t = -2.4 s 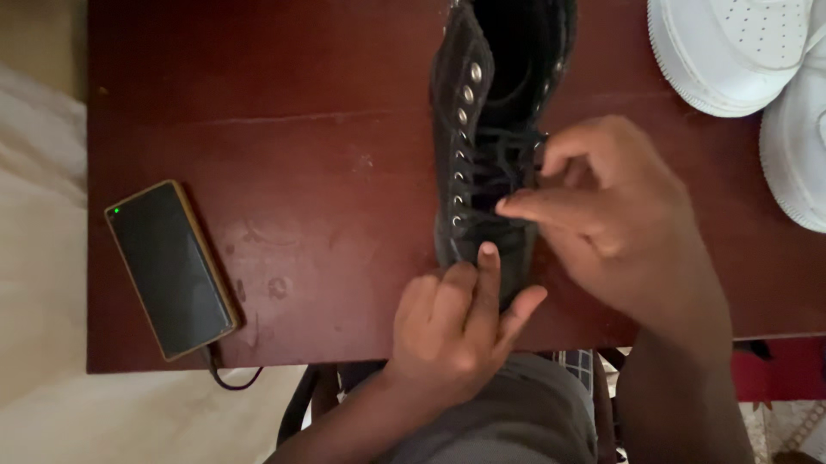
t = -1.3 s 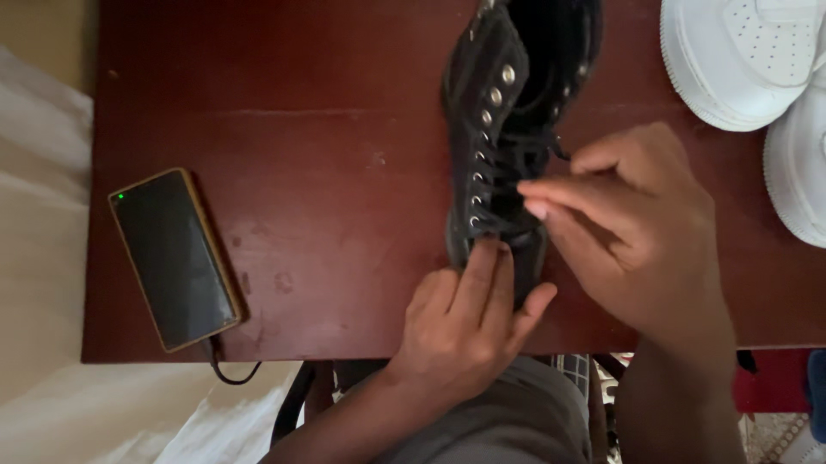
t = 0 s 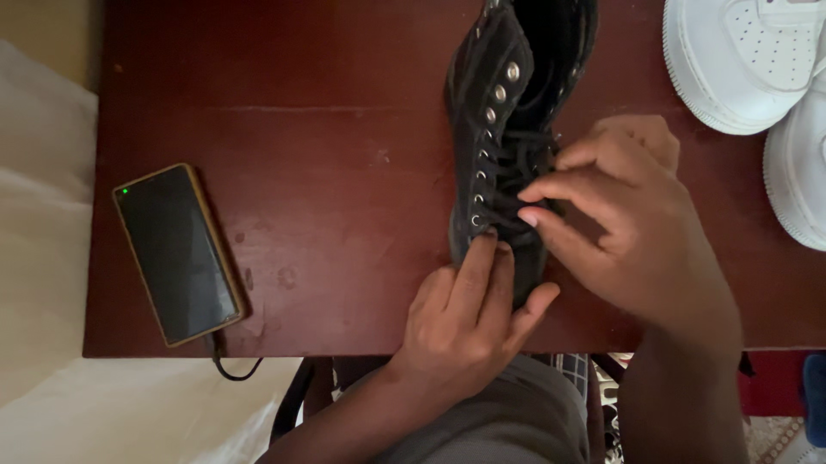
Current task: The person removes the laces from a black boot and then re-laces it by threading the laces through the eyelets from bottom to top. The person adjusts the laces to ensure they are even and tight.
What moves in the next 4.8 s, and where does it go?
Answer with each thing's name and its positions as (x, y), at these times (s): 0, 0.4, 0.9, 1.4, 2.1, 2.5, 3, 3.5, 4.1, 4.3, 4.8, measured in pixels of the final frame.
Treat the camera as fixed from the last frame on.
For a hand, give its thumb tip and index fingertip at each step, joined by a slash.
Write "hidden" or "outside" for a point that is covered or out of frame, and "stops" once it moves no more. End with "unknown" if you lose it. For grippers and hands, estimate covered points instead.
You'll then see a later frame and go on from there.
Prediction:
black shoelace: (514, 180) (514, 179) (510, 179) (512, 180) (509, 178) (514, 178) (513, 176) (515, 175) (509, 162) (510, 171) (516, 176)
right hand: (520, 217)/(530, 194) (541, 188)/(554, 169) (541, 181)/(550, 172) (540, 179)/(554, 170) (547, 180)/(545, 167) (554, 168)/(563, 156) (545, 193)/(548, 193) (552, 189)/(553, 181) (493, 199)/(502, 188) (505, 200)/(517, 187) (533, 193)/(539, 178)

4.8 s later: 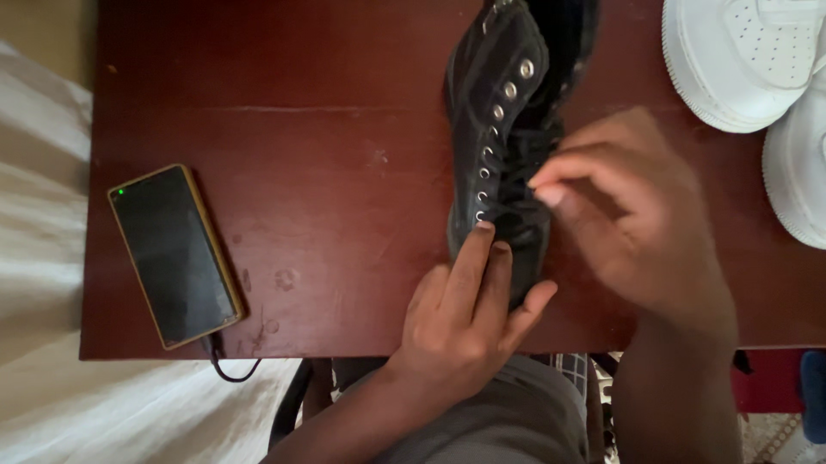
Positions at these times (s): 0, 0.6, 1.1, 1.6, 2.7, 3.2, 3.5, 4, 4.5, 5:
black shoelace: (515, 175) (488, 202) (506, 173) (526, 181) (513, 175) stops
left hand: (544, 282)/(495, 249) (538, 284)/(498, 249) (537, 277)/(492, 245) (530, 272)/(511, 226) (464, 180)/(458, 180) (557, 294)/(461, 207) (560, 289)/(467, 215) (556, 284)/(468, 215) (556, 284)/(470, 212) (560, 288)/(464, 205)
right hand: (533, 192)/(539, 177) (478, 188)/(494, 182) (513, 182)/(538, 128) (550, 209)/(585, 179) (480, 264)/(556, 193) (556, 193)/(555, 181) (545, 173)/(554, 172) (541, 185)/(545, 177) (554, 173)/(564, 170) (540, 182)/(547, 177)

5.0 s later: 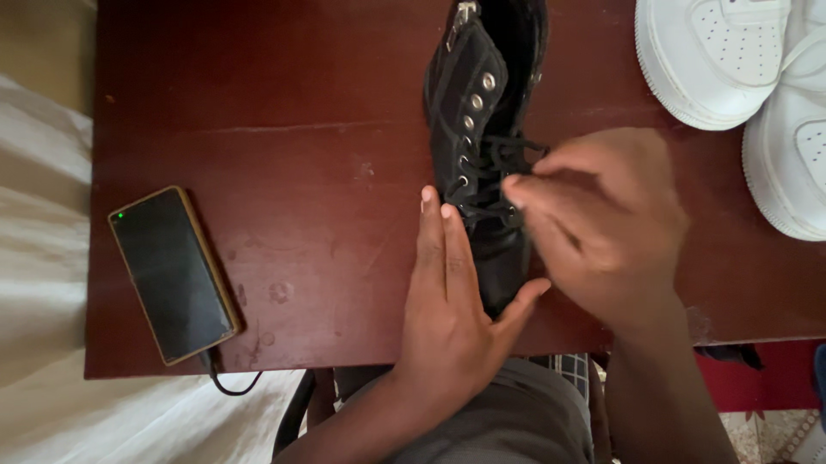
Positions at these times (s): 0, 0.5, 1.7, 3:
right hand: (516, 183)/(520, 179) (544, 159)/(545, 158) (512, 181)/(510, 167) (516, 195)/(560, 176)

